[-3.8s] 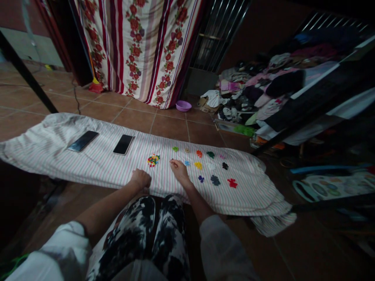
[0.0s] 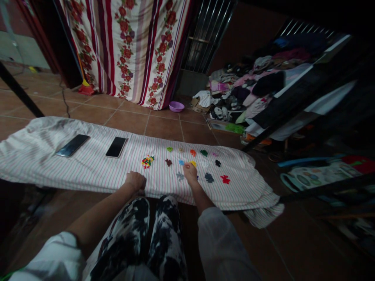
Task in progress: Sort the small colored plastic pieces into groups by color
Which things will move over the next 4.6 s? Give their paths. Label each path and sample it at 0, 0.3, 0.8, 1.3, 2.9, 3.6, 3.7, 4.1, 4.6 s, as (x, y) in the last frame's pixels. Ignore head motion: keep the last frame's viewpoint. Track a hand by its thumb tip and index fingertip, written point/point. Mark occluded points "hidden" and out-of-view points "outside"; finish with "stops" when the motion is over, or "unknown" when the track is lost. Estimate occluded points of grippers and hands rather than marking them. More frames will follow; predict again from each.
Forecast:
small white plastic piece: hidden hidden hidden (149, 163) (185, 161) (195, 165) (196, 164) (196, 163) hidden
right hand: (185, 167)/(183, 165) (182, 165)/(180, 164) (153, 167)/(149, 165) (151, 167)/(148, 166) (184, 162)/(184, 161) (197, 167)/(195, 166) (197, 167)/(195, 166) (197, 165)/(194, 163) (160, 163)/(157, 163)

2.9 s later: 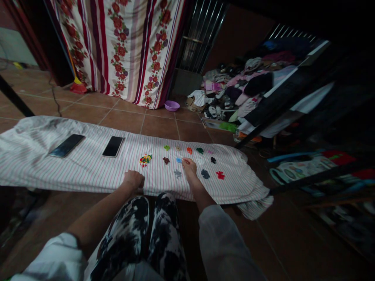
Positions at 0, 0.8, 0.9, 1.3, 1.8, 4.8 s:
small white plastic piece: (183, 159) (192, 162) (192, 162) (193, 160) hidden hidden
right hand: (182, 160)/(181, 159) (194, 164)/(192, 163) (194, 164)/(192, 164) (194, 162)/(191, 161) (158, 162)/(155, 161) (161, 166)/(159, 167)

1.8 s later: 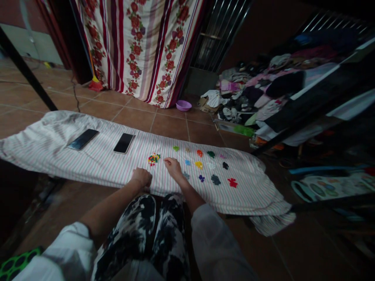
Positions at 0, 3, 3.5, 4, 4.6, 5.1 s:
small white plastic piece: hidden (169, 164) (190, 163) (216, 169) (214, 167) (214, 165)
right hand: (167, 162)/(163, 161) (169, 167)/(167, 167) (190, 162)/(189, 163) (217, 169)/(216, 167) stops

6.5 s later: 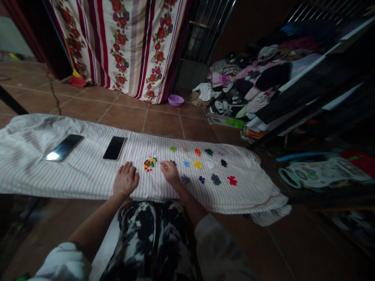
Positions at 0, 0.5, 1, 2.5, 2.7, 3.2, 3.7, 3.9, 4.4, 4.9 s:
small white plastic piece: hidden (156, 154) (158, 154) (211, 162) (211, 163) (211, 162) hidden hidden hidden hidden
right hand: (163, 166)/(160, 164) (159, 159)/(155, 155) (159, 159)/(156, 157) (213, 166)/(210, 163) (215, 167)/(211, 164) (214, 166)/(210, 163) (199, 159)/(195, 157) (174, 161)/(170, 158) (154, 160)/(150, 158) (153, 160)/(150, 159)

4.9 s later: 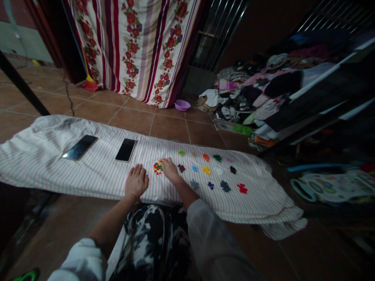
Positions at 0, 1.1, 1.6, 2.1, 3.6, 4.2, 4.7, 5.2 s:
right hand: (162, 164)/(159, 162) (167, 164)/(165, 163) (166, 168)/(165, 167) unknown

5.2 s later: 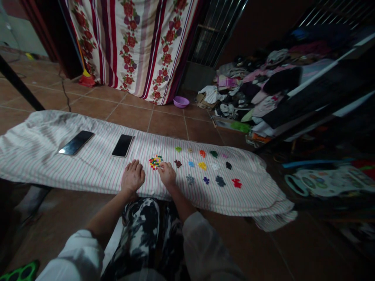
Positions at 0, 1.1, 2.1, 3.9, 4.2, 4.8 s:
small white plastic piece: (158, 168) (167, 166) (219, 163) (212, 161) hidden hidden
right hand: (160, 168)/(159, 167) (168, 168)/(167, 167) (223, 165)/(219, 163) (214, 162)/(211, 161) unknown

